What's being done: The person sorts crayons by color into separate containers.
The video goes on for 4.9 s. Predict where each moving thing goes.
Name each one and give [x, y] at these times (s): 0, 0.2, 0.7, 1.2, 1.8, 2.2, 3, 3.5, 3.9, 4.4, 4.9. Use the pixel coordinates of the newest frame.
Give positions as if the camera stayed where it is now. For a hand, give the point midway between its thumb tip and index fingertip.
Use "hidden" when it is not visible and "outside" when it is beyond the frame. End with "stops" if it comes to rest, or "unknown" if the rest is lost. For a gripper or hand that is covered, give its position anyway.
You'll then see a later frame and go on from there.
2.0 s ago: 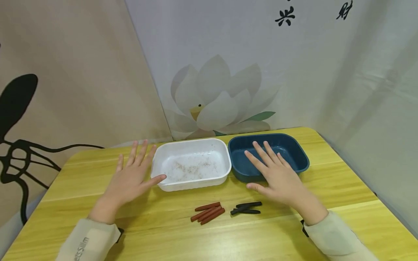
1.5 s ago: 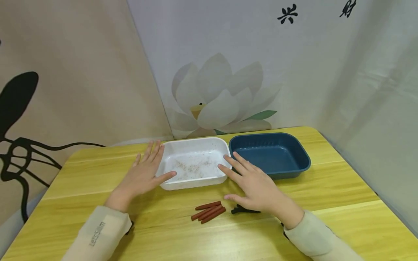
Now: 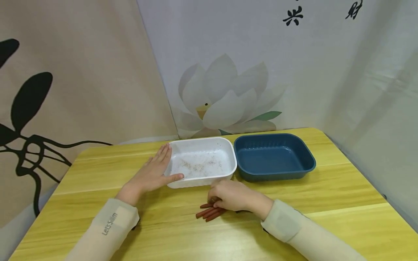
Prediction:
reddish-brown crayon: [208, 205] [208, 206] [208, 205] [206, 206] [202, 200] [205, 186] [202, 166] [200, 164] [202, 170] stops
right hand: [209, 205] [209, 205] [207, 206] [205, 206] [200, 201] [203, 186] [199, 167] [197, 165] [198, 164] [199, 163] [203, 169]

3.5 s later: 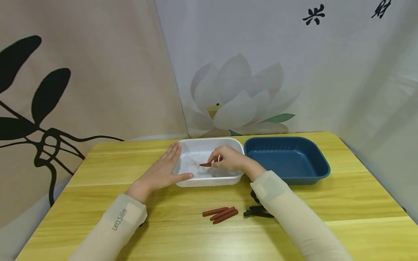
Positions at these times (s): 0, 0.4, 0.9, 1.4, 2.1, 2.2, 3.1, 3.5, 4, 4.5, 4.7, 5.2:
right hand: [206, 165] [207, 164] [209, 164] [212, 170] [209, 188] [208, 192] [206, 210] [208, 213] [206, 215] [205, 214] [204, 215] [203, 211]

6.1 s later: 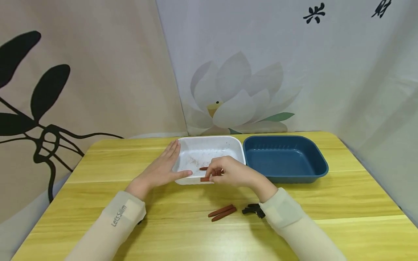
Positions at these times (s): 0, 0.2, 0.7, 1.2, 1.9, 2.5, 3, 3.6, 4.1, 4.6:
reddish-brown crayon: [210, 179] [210, 174] [207, 166] [206, 160] [209, 163] stops
right hand: [204, 180] [204, 175] [201, 166] [201, 161] [203, 160] [207, 160] [207, 170] [208, 192] [212, 208] [214, 213]

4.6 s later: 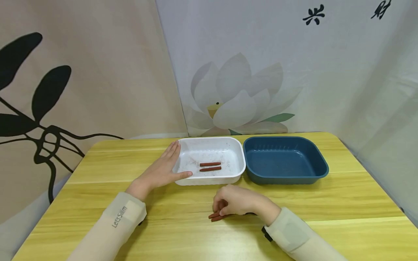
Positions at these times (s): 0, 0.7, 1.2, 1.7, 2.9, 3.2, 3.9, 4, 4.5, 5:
reddish-brown crayon: [217, 214] [217, 214] [216, 214] [215, 211] [214, 180] [213, 174] [210, 166] [209, 166] [209, 163] [210, 166]
right hand: [215, 213] [214, 214] [213, 214] [211, 211] [209, 180] [208, 175] [206, 167] [206, 166] [205, 162] [206, 161]

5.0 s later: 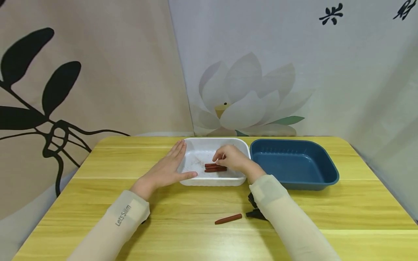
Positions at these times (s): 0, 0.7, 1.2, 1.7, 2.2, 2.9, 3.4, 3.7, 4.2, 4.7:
right hand: [211, 162] [219, 163] [219, 172] [223, 188] [223, 204] [222, 215] [222, 220] [223, 221] [221, 222] [219, 217]

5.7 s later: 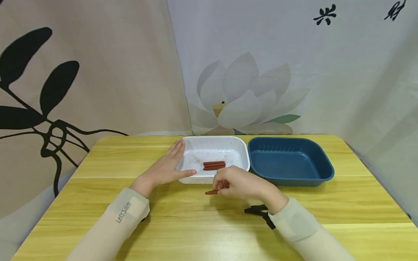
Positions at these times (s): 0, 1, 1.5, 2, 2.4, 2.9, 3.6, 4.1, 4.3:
reddish-brown crayon: [216, 192] [214, 168] [213, 165] [210, 164] [212, 167] stops
right hand: [212, 192] [213, 170] [210, 164] [205, 164] [208, 161] [225, 159] [269, 157] [307, 157] [310, 157]

